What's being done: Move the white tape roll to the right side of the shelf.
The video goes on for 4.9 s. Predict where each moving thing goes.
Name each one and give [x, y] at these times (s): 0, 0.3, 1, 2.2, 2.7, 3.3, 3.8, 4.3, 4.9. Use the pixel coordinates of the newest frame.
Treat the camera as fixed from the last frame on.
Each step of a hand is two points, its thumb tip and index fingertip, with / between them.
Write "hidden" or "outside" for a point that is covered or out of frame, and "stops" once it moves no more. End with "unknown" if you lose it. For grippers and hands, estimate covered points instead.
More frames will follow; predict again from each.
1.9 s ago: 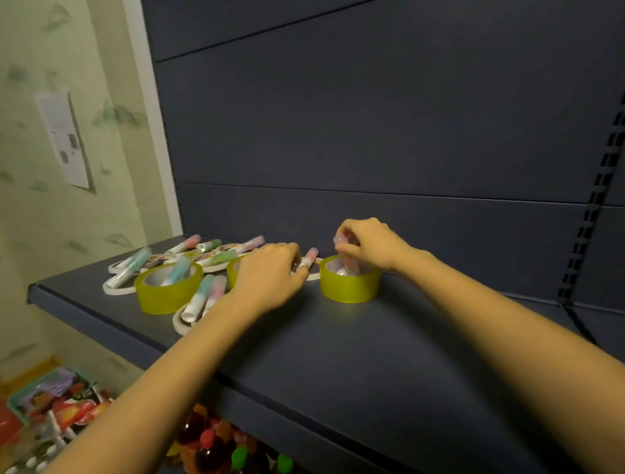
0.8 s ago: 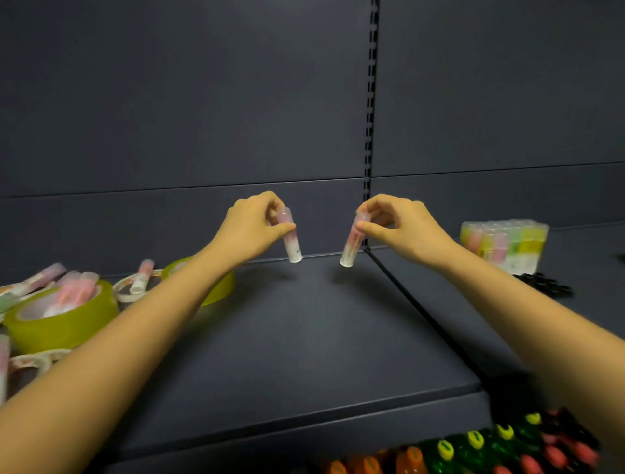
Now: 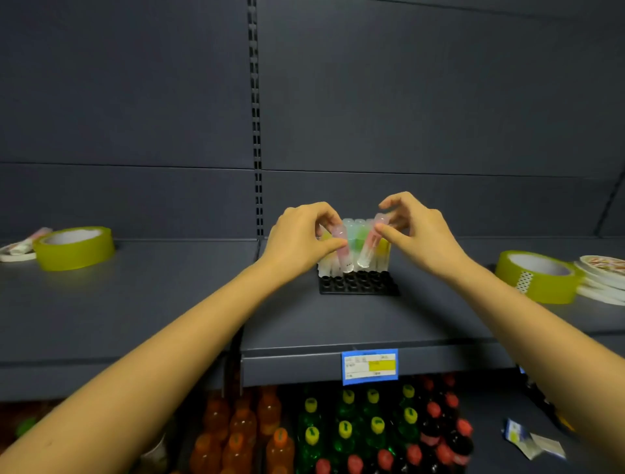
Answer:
pink-capped glue pen: [371, 242] [381, 248] [368, 255] hidden hidden hidden hidden hidden hidden
pink-capped glue pen: [343, 249] [351, 255] [354, 258] hidden hidden hidden hidden hidden hidden
pink-capped glue pen: outside outside outside outside outside outside outside [38, 236] [332, 254]
blue-capped glue pen: outside outside outside outside outside outside outside outside [285, 253]
left hand: [348, 241]/[340, 228] [358, 243]/[351, 230] [364, 231]/[350, 222] outside outside outside outside outside [293, 249]/[288, 238]
right hand: [376, 225]/[378, 210] [386, 232]/[388, 218] [367, 235]/[367, 226] [84, 230]/[98, 229] outside outside outside [47, 203]/[62, 217] [337, 230]/[343, 237]

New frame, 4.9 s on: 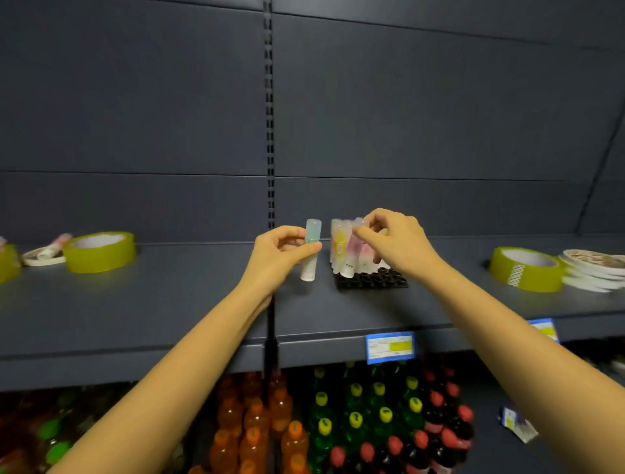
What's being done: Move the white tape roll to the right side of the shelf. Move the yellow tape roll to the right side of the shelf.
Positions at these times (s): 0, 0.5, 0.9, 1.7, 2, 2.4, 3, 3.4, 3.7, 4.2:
pink-capped glue pen: [353, 250] [416, 247] [413, 245] [401, 249] [400, 251] hidden hidden hidden hidden hidden
blue-capped glue pen: [311, 250] [387, 246] [390, 248] [389, 252] [389, 252] hidden hidden hidden hidden hidden
left hand: [318, 246]/[312, 237] [394, 246]/[388, 233] [400, 244]/[387, 229] [381, 244]/[379, 229] [375, 234]/[374, 215] [282, 239]/[279, 239] [57, 260]/[57, 266] outside outside outside
right hand: [356, 228]/[361, 235] [417, 228]/[420, 229] [415, 225]/[417, 226] [401, 232]/[403, 221] [401, 222]/[399, 227] [366, 204]/[363, 200] [147, 237]/[149, 236] [23, 249]/[39, 255] outside outside/[21, 281]

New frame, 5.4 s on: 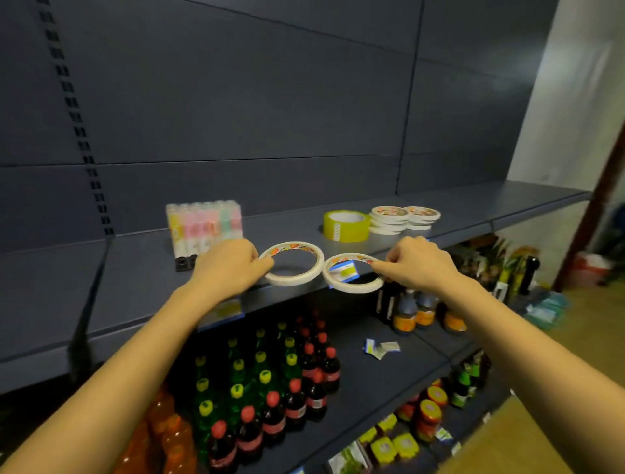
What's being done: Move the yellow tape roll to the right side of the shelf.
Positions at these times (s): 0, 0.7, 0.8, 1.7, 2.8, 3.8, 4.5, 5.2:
thin white tape roll: [291, 264] [391, 211] stops
thin white tape roll: [353, 273] [448, 218] [449, 214] [422, 210] stops
left hand: [268, 253]/[242, 269] [377, 203]/[366, 215] [380, 200]/[368, 211] [383, 195]/[366, 201] [91, 348]/[42, 359] outside outside outside
right hand: [366, 258]/[395, 276] [457, 210]/[474, 226] [460, 206]/[471, 221] [420, 189]/[420, 184] [157, 303]/[128, 288] outside outside outside

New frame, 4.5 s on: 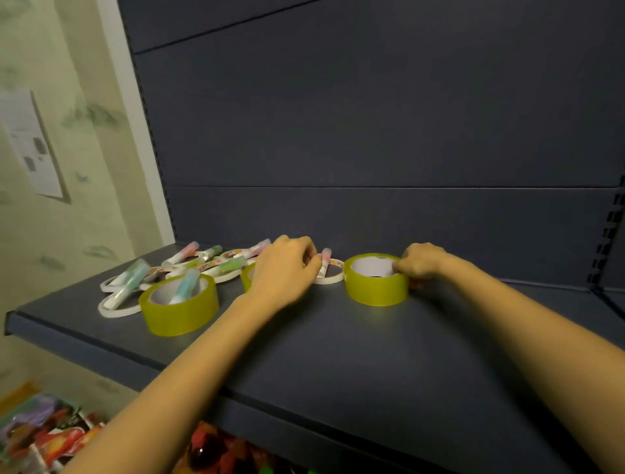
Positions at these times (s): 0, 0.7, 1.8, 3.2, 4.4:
yellow tape roll: [376, 280] [423, 292] outside hidden hidden
pink-capped glue pen: [323, 262] hidden outside outside hidden
left hand: [323, 247]/[313, 254] [333, 252]/[327, 252] outside outside outside
right hand: [393, 265]/[408, 276] [453, 274]/[468, 292] outside unknown

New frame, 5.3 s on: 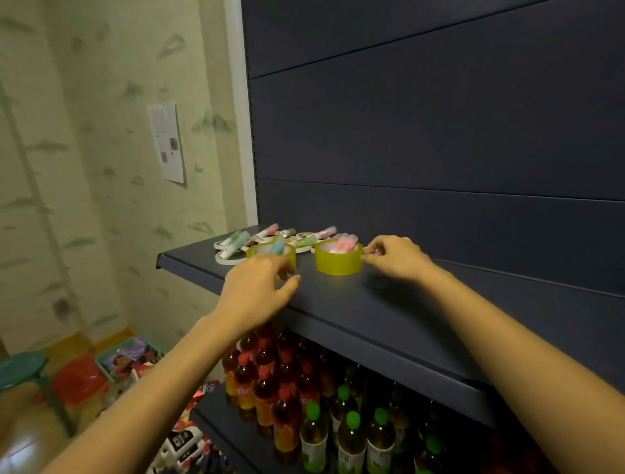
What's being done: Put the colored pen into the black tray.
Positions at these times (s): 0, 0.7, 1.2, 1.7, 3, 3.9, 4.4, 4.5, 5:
pink-capped glue pen: [348, 244] [344, 244] [361, 217] [421, 244] outside outside outside outside hidden
pink-capped glue pen: [340, 244] [340, 244] [345, 244] [371, 222] outside outside outside outside hidden
left hand: [301, 269]/[294, 269] [314, 230]/[309, 230] [346, 233]/[337, 235] [379, 211]/[371, 207] outside outside outside outside [497, 327]/[466, 321]
right hand: [363, 254]/[363, 254] [341, 242]/[352, 245] [368, 203]/[371, 197] [432, 229]/[436, 224] outside outside outside outside [605, 328]/[584, 315]

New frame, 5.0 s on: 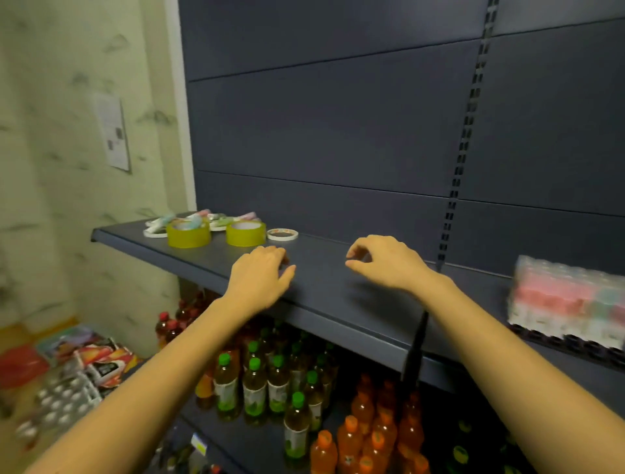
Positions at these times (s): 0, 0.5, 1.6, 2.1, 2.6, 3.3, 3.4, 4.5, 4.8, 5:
blue-capped glue pen: [193, 224] [193, 224] [187, 212] [190, 196] [269, 216] [477, 299] [501, 305] [584, 315] [588, 316] [590, 318]
green-capped glue pen: hidden [193, 214] [214, 220] [217, 195] [283, 216] [571, 361] [601, 372] outside [618, 322] [612, 323]
left hand: [294, 261]/[284, 261] [164, 255]/[158, 259] [195, 205]/[188, 206] [193, 190]/[193, 186] [273, 211]/[273, 204] [485, 294]/[479, 280] [511, 299]/[506, 285] [602, 303]/[587, 281] [601, 295]/[588, 278] [577, 277]/[574, 270]
right hand: [345, 258]/[345, 254] [230, 242]/[234, 244] [226, 220]/[227, 210] [228, 193]/[236, 190] [306, 215]/[312, 210] [606, 356]/outside outside outside [618, 306]/outside [610, 291]/[607, 282]

